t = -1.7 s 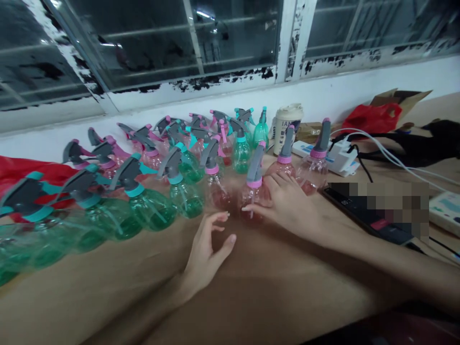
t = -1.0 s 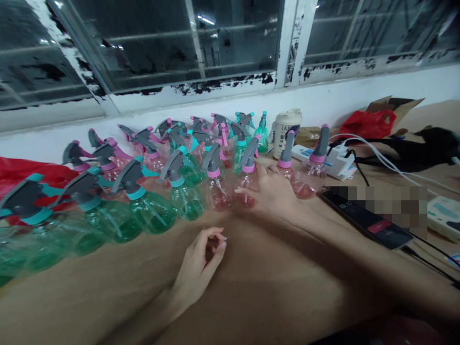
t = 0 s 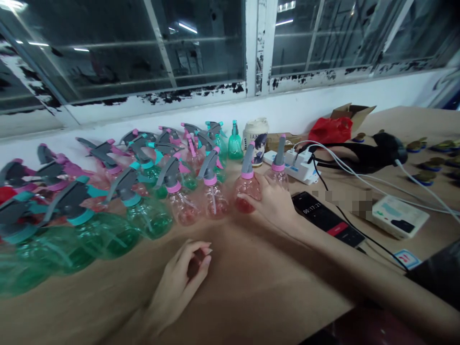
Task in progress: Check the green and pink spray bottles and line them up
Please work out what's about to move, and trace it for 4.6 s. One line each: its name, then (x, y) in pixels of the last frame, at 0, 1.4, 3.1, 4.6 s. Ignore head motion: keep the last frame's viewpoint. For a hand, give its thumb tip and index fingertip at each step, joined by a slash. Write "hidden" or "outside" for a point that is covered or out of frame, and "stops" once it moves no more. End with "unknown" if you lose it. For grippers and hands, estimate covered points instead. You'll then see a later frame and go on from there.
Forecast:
pink spray bottle with grey trigger head: (247, 186) (171, 281) (170, 269) (172, 268)
left hand: (206, 258)/(209, 249) (181, 256)/(189, 244) (181, 259)/(190, 238) (186, 247)/(192, 227)
right hand: (242, 194)/(252, 175) (226, 266)/(220, 250) (220, 270)/(212, 243) (222, 267)/(212, 245)

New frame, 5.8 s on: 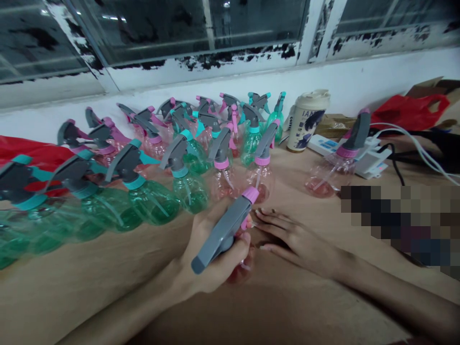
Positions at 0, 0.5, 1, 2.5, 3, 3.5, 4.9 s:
pink spray bottle with grey trigger head: (236, 245) (235, 241) (235, 243) (236, 241) (235, 244) (237, 243) (311, 184)
left hand: (241, 232)/(243, 234) (243, 229)/(243, 224) (243, 231)/(248, 223) (248, 227)/(254, 206) (246, 228)/(254, 223) (252, 226)/(252, 217) (257, 247)/(257, 228)
right hand: (266, 249)/(253, 223) (267, 250)/(254, 225) (267, 250)/(255, 226) (268, 249)/(255, 225) (268, 249)/(255, 225) (268, 249)/(255, 225) (307, 197)/(311, 172)

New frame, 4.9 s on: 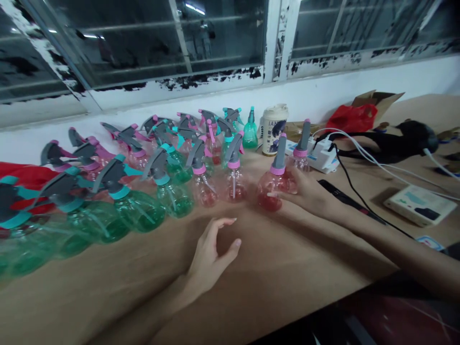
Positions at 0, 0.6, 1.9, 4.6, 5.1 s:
pink spray bottle with grey trigger head: (275, 182) (265, 171) stops
pink spray bottle with grey trigger head: (299, 161) (299, 161) (297, 167) (176, 239) (177, 237)
left hand: (235, 240)/(233, 224) (232, 238)/(234, 227) (248, 251)/(254, 243) (179, 227)/(183, 222) (183, 226)/(189, 214)
right hand: (272, 193)/(275, 173) (263, 176)/(270, 162) (290, 165)/(295, 161) (233, 241)/(222, 227) (233, 241)/(222, 227)

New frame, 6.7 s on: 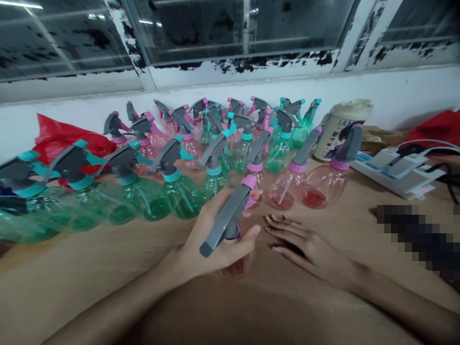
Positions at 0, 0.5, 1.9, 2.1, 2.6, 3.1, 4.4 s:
left hand: (253, 225)/(256, 200) (249, 218)/(245, 215) (247, 221)/(251, 212) (246, 219)/(244, 217) (245, 217)/(249, 218) (248, 221)/(251, 213) unknown

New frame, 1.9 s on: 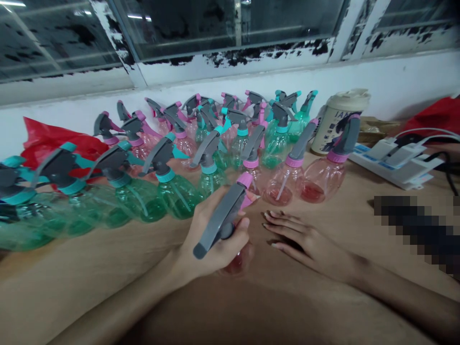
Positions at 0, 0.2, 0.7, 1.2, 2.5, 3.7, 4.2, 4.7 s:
pink spray bottle with grey trigger head: (231, 237) (232, 237) (229, 238) (232, 236) hidden hidden (232, 237) (308, 233)
right hand: (278, 247)/(264, 228) (278, 248)/(264, 228) (278, 248)/(264, 228) (278, 247)/(263, 228) (278, 247)/(263, 229) (278, 247)/(263, 231) (277, 248)/(263, 228) (275, 327)/(261, 239)

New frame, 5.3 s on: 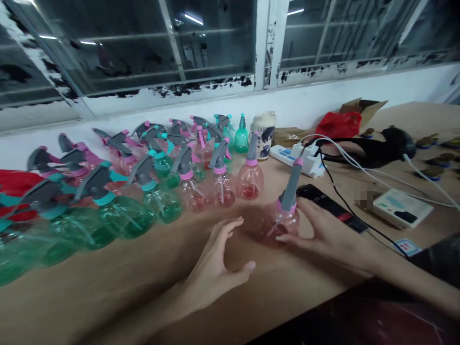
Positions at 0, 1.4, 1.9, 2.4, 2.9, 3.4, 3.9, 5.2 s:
pink spray bottle with grey trigger head: (282, 213) (280, 173) stops
green spray bottle with grey trigger head: hidden hidden outside outside outside outside outside (188, 260)
left hand: (249, 264)/(244, 223) (218, 255)/(222, 241) outside outside outside outside outside (195, 233)/(195, 230)
right hand: (283, 240)/(279, 209) (230, 223)/(234, 217) unknown

